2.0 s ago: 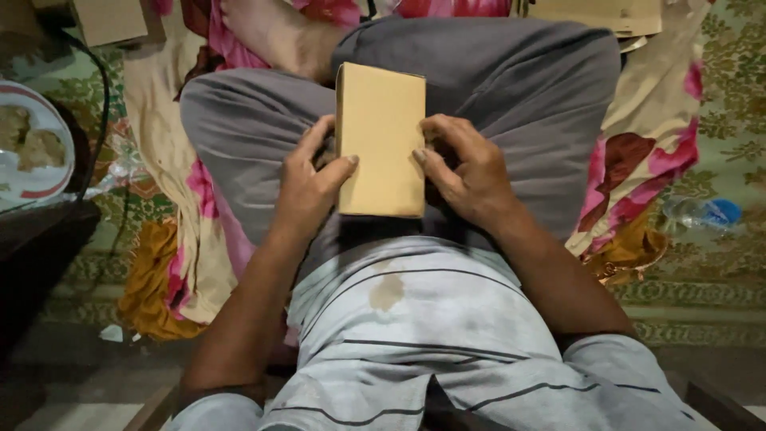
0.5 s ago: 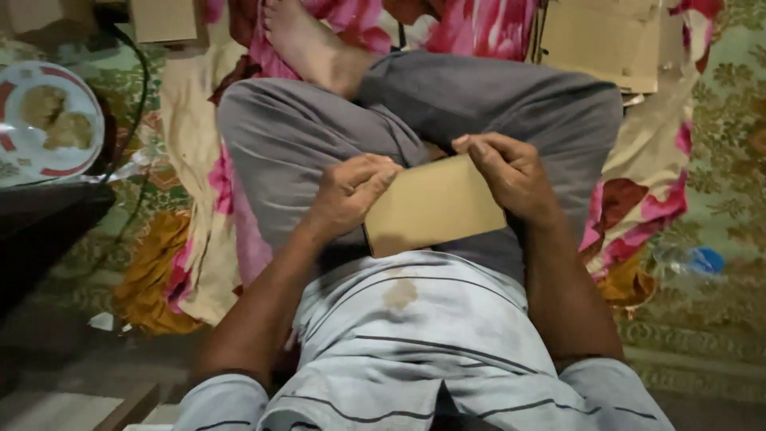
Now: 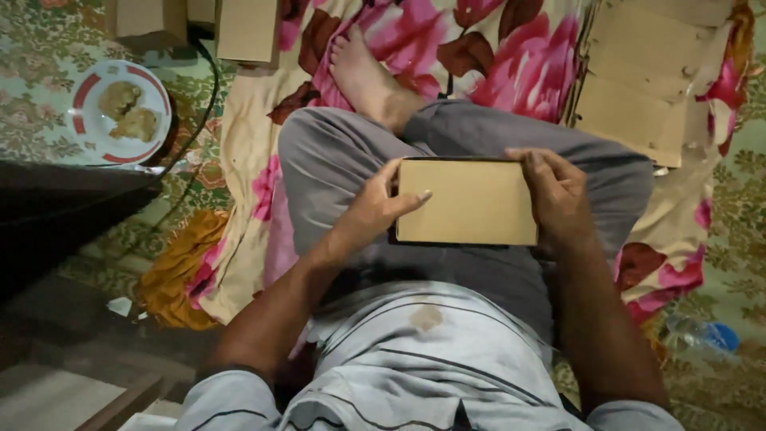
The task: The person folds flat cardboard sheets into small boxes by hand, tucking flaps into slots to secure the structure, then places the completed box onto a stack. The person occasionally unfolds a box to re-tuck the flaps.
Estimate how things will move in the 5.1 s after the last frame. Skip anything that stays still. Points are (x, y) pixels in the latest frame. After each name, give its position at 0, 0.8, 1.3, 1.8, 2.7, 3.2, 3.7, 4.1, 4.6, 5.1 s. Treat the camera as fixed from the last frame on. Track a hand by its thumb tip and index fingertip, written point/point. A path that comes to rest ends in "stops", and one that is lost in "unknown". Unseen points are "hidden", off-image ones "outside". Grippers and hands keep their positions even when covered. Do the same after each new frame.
folded brown cardboard box: (464, 201) (280, 51) stops
die-cut brown cardboard sheet: (646, 79) (646, 79) (646, 79) (646, 79) (642, 124) (642, 124) (669, 95) (634, 105) (535, 220) (531, 216)
left hand: (427, 194)/(417, 160) (228, 53)/(214, 65) (236, 74)/(230, 72) (330, 109)/(329, 100) (387, 140)/(382, 133) (386, 140)/(381, 135) (389, 138)/(385, 129) (387, 131)/(383, 122) (375, 122)/(368, 119) (448, 166)/(436, 163)
right hand: (533, 155)/(513, 155) (507, 133)/(498, 128) (502, 162)/(496, 156) (597, 145)/(592, 134) (641, 160)/(679, 170) (654, 166)/(664, 173) (729, 122)/(728, 119) (741, 131)/(730, 103) (642, 248)/(631, 228) (643, 251)/(656, 234)

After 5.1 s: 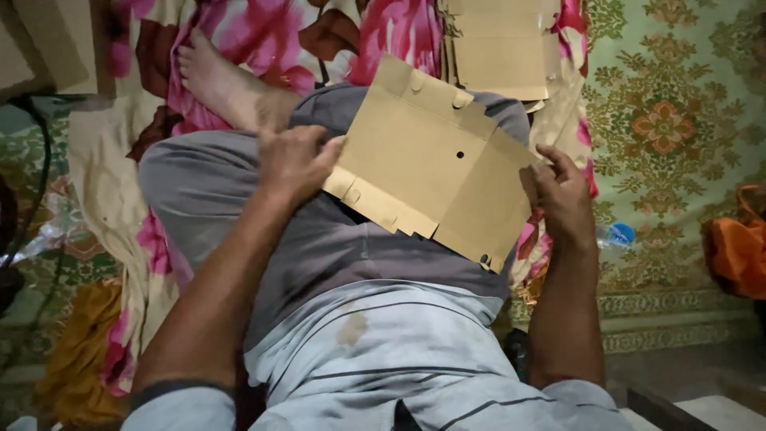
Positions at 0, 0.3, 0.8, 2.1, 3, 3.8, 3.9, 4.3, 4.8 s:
die-cut brown cardboard sheet: (433, 165) (434, 163) (431, 145) (421, 148) (437, 162) (416, 180) (415, 179) (415, 183) (421, 184)
left hand: (339, 140)/(328, 140) (361, 150)/(360, 128) (343, 134)/(343, 124) (334, 138)/(336, 124) (351, 165)/(357, 133) (349, 140)/(347, 132) (348, 137)/(335, 113) (351, 106)/(350, 79) (339, 109)/(342, 105)
right hand: (534, 167)/(540, 149) (527, 172)/(542, 154) (527, 174)/(534, 165) (525, 169)/(523, 173) (511, 121)/(530, 97) (398, 113)/(410, 126) (398, 115)/(410, 127) (392, 128)/(402, 125) (399, 124)/(409, 127)

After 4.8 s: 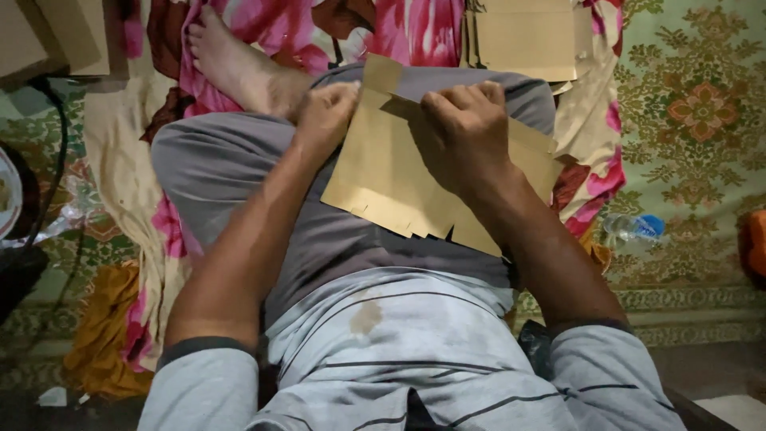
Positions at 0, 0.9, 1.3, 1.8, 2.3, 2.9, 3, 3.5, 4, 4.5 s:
die-cut brown cardboard sheet: (436, 168) (444, 183) (441, 184) (436, 178) (428, 122) (398, 136) (396, 136) (383, 144) stops
left hand: (356, 94)/(358, 90) (380, 134)/(387, 101) (387, 143)/(391, 115) (375, 125)/(380, 133) (322, 99)/(332, 82) (314, 79)/(300, 50) (314, 81)/(300, 51) (304, 56)/(292, 89) (286, 48)/(290, 83) (314, 64)/(313, 55)
right hand: (415, 107)/(425, 110) (414, 90)/(417, 63) (421, 86)/(430, 90) (416, 89)/(422, 99) (511, 16)/(508, 5) (453, 57)/(457, 29) (445, 60)/(445, 33) (443, 60)/(442, 35) (441, 56)/(440, 44) (443, 59)/(445, 50)

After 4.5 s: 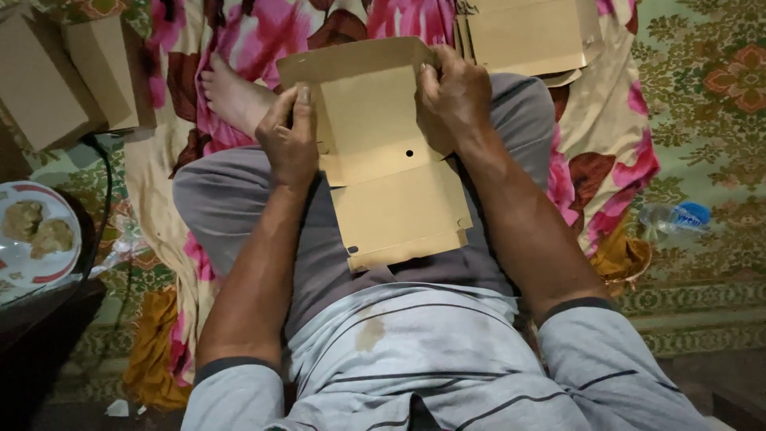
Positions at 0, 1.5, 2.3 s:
die-cut brown cardboard sheet: (381, 156) (356, 173) (349, 173)
left hand: (304, 98)/(303, 89) (323, 166)/(325, 145) (307, 178)/(323, 173)
right hand: (431, 69)/(431, 59) (340, 155)/(339, 122) (350, 170)/(345, 125)

